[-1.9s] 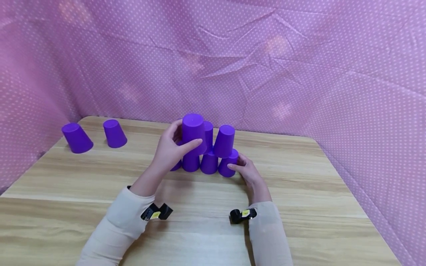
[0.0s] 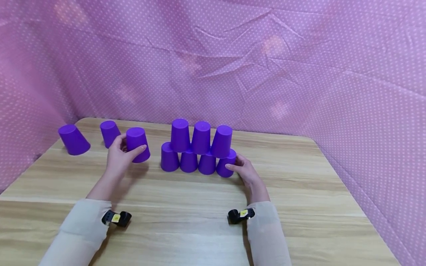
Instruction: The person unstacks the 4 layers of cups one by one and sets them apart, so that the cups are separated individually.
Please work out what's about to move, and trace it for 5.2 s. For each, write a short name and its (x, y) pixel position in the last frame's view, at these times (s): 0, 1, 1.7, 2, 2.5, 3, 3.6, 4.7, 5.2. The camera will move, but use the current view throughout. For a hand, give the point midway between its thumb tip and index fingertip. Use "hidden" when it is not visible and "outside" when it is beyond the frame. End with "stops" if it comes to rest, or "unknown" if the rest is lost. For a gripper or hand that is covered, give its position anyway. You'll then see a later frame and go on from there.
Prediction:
purple plastic cup: (138, 144) (142, 134) (145, 129) (148, 130) (152, 129) (151, 129) (149, 129) (146, 125) (146, 125)
left hand: (136, 139) (139, 129) (143, 126) (145, 127) (147, 126) (147, 127) (145, 125) (139, 127) (143, 126)

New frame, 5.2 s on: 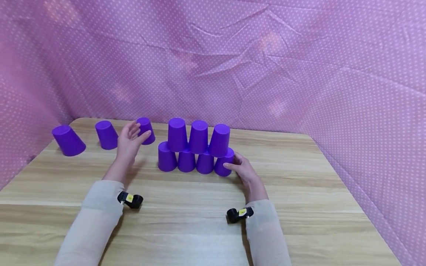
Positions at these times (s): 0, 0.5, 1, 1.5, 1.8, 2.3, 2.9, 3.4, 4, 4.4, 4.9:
purple plastic cup: (177, 135) (177, 135) (177, 135) (178, 134) (177, 134) (177, 134) (162, 133) (147, 138) (115, 147) (95, 152) (67, 155)
left hand: (139, 126) (150, 126) (162, 128) (171, 129) (174, 129) (173, 128) (156, 128) (143, 132) (110, 141) (90, 146) (62, 149)

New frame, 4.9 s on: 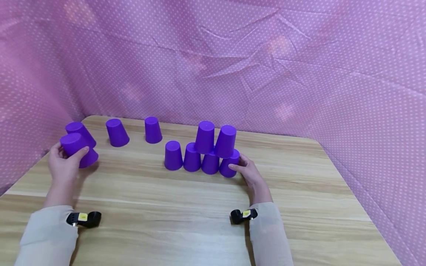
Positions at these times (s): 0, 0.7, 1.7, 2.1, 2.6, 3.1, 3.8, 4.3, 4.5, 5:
purple plastic cup: (79, 150) (61, 152) (42, 158) stops
left hand: (75, 144) (58, 146) (42, 154) (39, 152) (38, 153) (37, 152) (35, 145) (47, 131) (59, 130) (88, 125)

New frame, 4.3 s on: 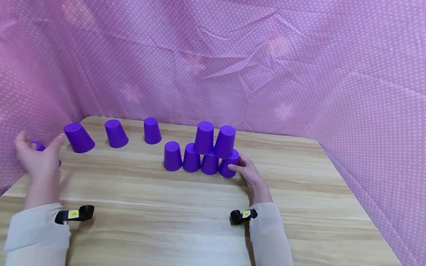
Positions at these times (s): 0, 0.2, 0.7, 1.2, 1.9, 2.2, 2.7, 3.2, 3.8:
left hand: (45, 132) (58, 131) (87, 126) (117, 122) (164, 127) (177, 130) (191, 131) (197, 133) (202, 134)

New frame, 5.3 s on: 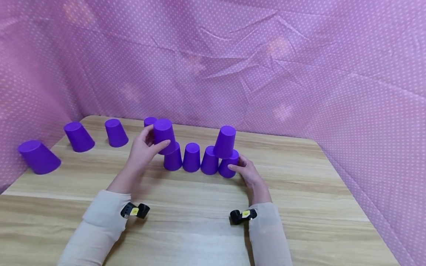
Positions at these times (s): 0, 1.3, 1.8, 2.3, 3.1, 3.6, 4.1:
purple plastic cup: (164, 136) (88, 146) (74, 151) (72, 153) stops
left hand: (160, 133) (84, 143) (68, 148) stops

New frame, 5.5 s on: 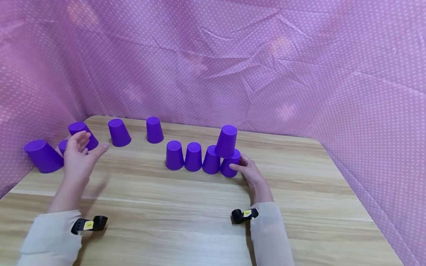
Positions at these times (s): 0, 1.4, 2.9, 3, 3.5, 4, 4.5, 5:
purple plastic cup: (226, 141) (226, 141) (228, 142) (228, 142) (228, 142) (222, 140) (214, 140) (198, 140)
left hand: (94, 136) (172, 136) (224, 136) (225, 136) (227, 138) (221, 137) (213, 136) (196, 137)

